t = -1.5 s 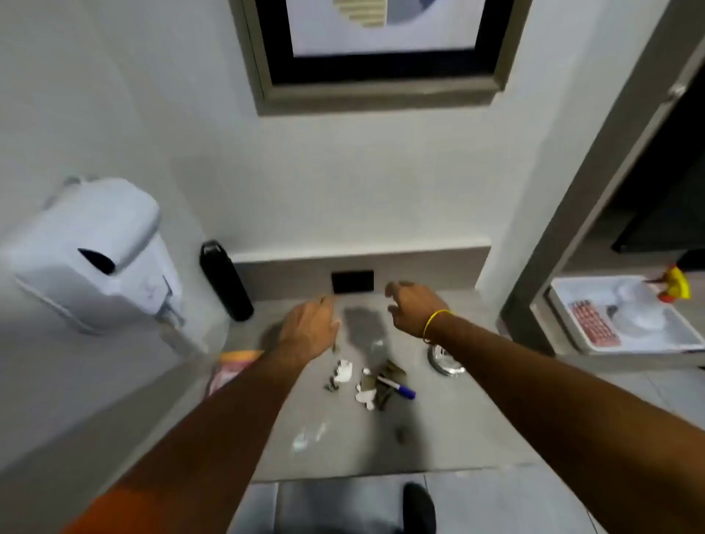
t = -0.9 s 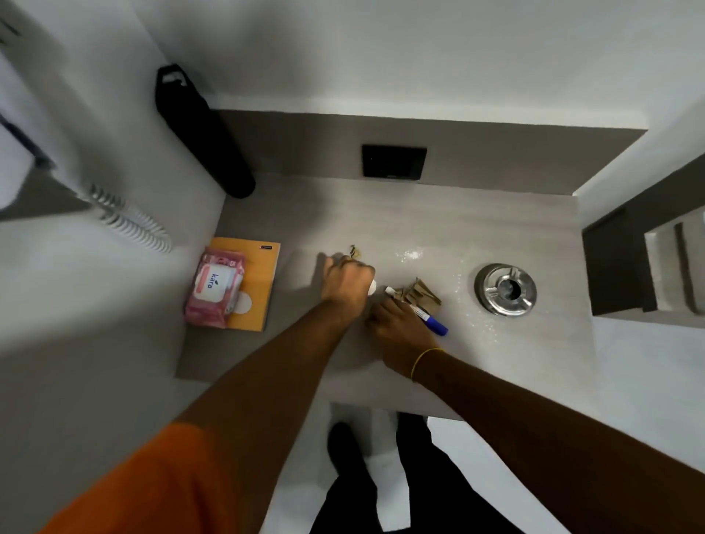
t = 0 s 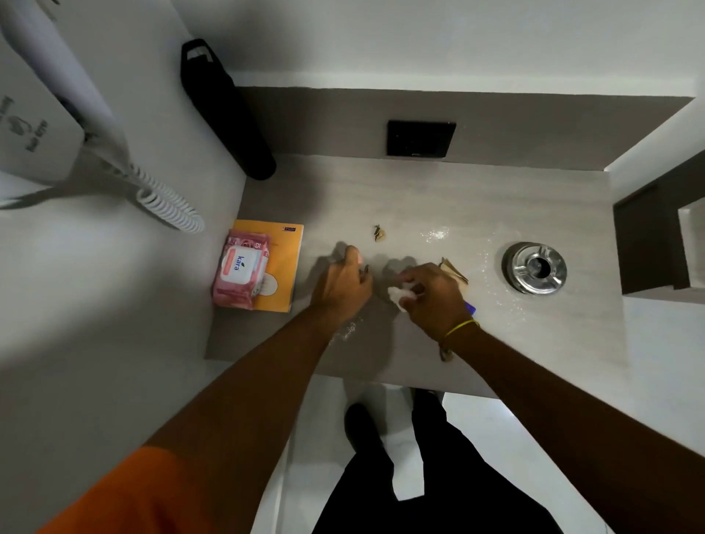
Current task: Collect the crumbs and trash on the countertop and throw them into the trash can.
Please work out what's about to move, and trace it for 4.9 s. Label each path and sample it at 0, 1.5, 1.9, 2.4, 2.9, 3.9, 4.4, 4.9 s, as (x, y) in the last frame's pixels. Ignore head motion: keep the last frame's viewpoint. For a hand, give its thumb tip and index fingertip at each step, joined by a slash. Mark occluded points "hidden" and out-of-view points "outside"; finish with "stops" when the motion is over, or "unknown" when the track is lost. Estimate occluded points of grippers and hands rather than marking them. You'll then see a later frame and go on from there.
bunch of crumpled white paper and brown scraps: (401, 296) (428, 283) (420, 283) (464, 241) (473, 255) (450, 274) (460, 354) (443, 370)
small crumpled brown scrap: (379, 232) (380, 194) (385, 189) (430, 178) (430, 178) hidden hidden hidden
left hand: (366, 271)/(358, 261) (381, 208)/(370, 197) (386, 196)/(374, 186) (381, 190)/(377, 187) (432, 184)/(422, 170) (431, 298)/(428, 305) (427, 314)/(423, 310) (410, 345)/(403, 370)
right hand: (403, 294)/(401, 287) (426, 291)/(429, 286) (419, 279)/(422, 285) (457, 250)/(462, 242) (469, 265)/(474, 247) (448, 275)/(453, 263) (464, 362)/(466, 344) (442, 373)/(444, 359)

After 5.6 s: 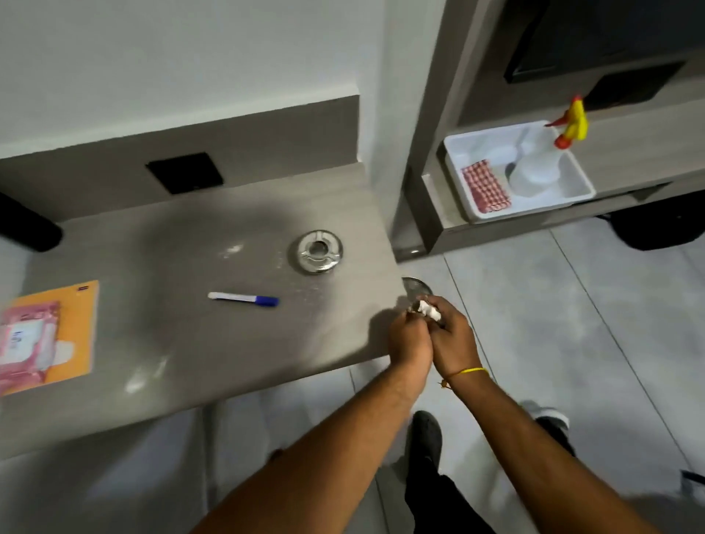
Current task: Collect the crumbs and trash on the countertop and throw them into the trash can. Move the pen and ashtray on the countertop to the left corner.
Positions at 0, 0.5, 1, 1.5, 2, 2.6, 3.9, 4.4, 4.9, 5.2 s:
white marker pen with blue cap: (243, 298) (243, 298) (243, 298) (243, 298) (243, 298) (243, 298) (239, 294) (243, 297) (91, 310) (62, 335)
bunch of crumpled white paper and brown scraps: (426, 310) (454, 294) (424, 298) (407, 307) (407, 307) hidden hidden hidden hidden hidden
right hand: (426, 327)/(416, 304) (455, 304)/(448, 304) (428, 297)/(422, 301) (437, 295)/(437, 296) (448, 307)/(441, 312) (391, 247)/(404, 206) (248, 336)/(248, 297) (242, 316)/(254, 283) (64, 306)/(63, 275) (33, 328)/(24, 295)

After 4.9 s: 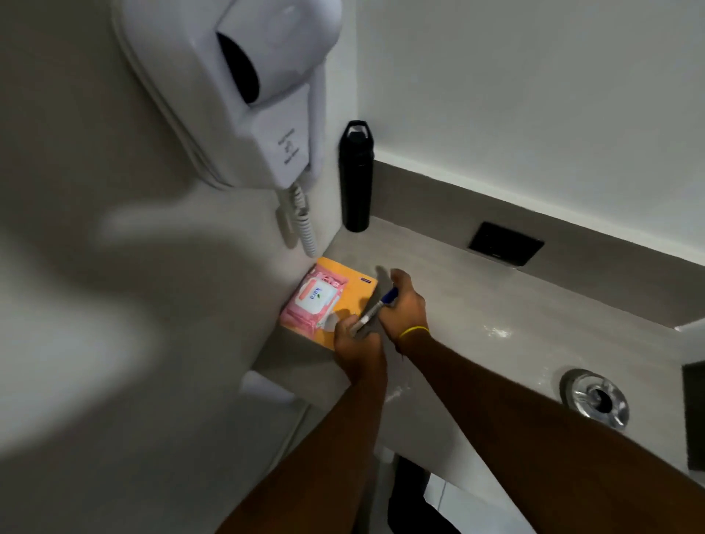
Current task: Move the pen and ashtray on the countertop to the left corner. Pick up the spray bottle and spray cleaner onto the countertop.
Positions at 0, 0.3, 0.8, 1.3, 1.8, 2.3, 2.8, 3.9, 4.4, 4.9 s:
white marker pen with blue cap: (374, 309) (338, 310) stops
round steel ashtray: (595, 400) (595, 400) (595, 400) (593, 395) (593, 396) (497, 301) (401, 256) (387, 234) stops
left hand: (367, 334)/(355, 317) (342, 325)/(331, 320) (401, 309)/(389, 304) (573, 392)/(568, 348) (600, 414)/(601, 387) (499, 318)/(492, 293) (391, 250)/(393, 250) (475, 308)/(470, 269) outside outside
right hand: (379, 304)/(386, 277) (335, 297)/(342, 267) (403, 302)/(418, 269) (598, 404)/(652, 396) (607, 428)/(628, 407) (506, 324)/(512, 305) (405, 269)/(409, 248) (491, 322)/(515, 289) outside outside

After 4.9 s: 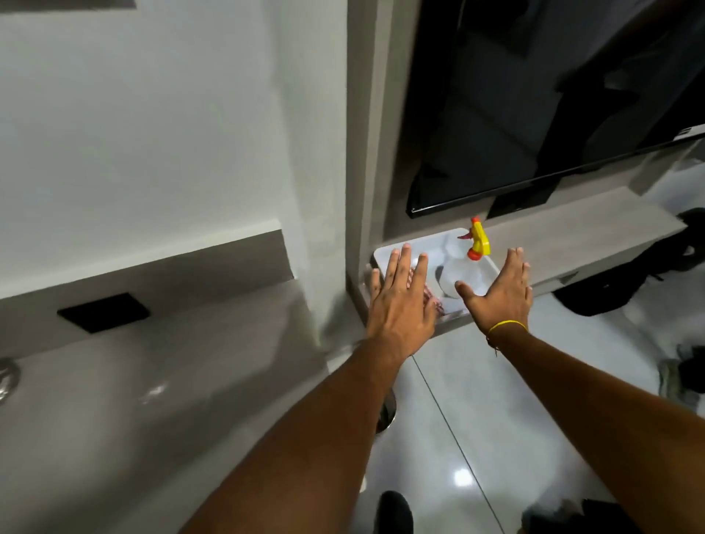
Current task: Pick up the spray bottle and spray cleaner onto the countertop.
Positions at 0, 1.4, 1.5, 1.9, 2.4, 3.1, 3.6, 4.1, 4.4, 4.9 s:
spray bottle with yellow nozzle: (463, 268) (357, 374) (329, 437) outside outside outside (278, 511) (438, 292) (450, 269) (445, 262)
left hand: (434, 299)/(421, 254) (263, 365)/(235, 314) (209, 411)/(177, 358) outside/(42, 494) outside outside (115, 513)/(93, 451) (334, 334)/(319, 296) (379, 318)/(364, 284) (391, 318)/(376, 288)
right hand: (459, 284)/(511, 254) (329, 335)/(317, 297) (298, 396)/(270, 362) (289, 530)/(272, 491) outside/(243, 527) outside (270, 453)/(248, 419) (431, 259)/(435, 247) (449, 245)/(451, 243) (434, 273)/(449, 258)

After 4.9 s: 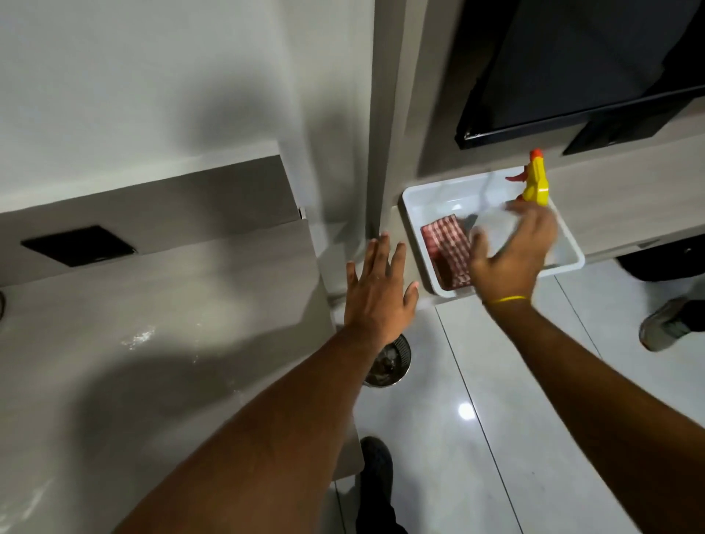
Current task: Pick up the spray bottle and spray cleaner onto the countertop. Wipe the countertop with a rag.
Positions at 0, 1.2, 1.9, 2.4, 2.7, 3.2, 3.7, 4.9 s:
red and white checkered rag: (447, 251) (356, 250) (116, 312) (118, 318) (54, 364) outside outside (266, 383)
left hand: (414, 283)/(399, 242) (302, 318)/(283, 269) (25, 455)/(15, 412) (9, 432)/(15, 392) (5, 433)/outside outside outside (14, 500)/(5, 460)
right hand: (481, 230)/(507, 211) (369, 255)/(384, 234) (149, 320)/(137, 291) (117, 334)/(133, 300) (60, 393)/(75, 347) (8, 472)/(9, 428) outside (242, 407)/(277, 378)

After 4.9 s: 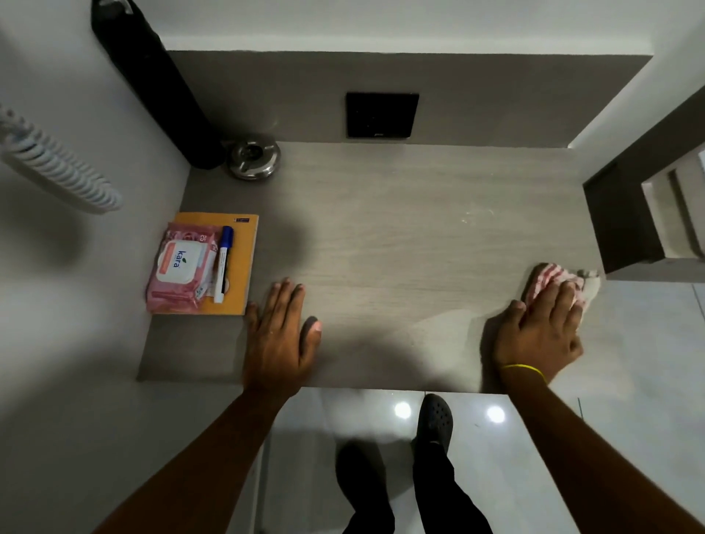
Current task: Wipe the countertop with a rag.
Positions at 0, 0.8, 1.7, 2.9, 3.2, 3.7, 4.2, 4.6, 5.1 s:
red and white checkered rag: (562, 286) (356, 203) (418, 283) (440, 286) (317, 301) (299, 316) (590, 301) (447, 283) (512, 289)
left hand: (309, 321)/(296, 287) (311, 321)/(295, 287) (312, 322)/(295, 287) (304, 312)/(285, 280) (271, 281)/(260, 257) (282, 310)/(276, 285) (294, 320)/(283, 291) (311, 326)/(292, 286) (307, 326)/(293, 288)
right hand: (523, 304)/(557, 288) (360, 245)/(353, 208) (401, 331)/(407, 291) (423, 310)/(443, 280) (311, 343)/(322, 299) (314, 366)/(302, 326) (566, 325)/(595, 304) (426, 319)/(448, 286) (497, 323)/(514, 295)

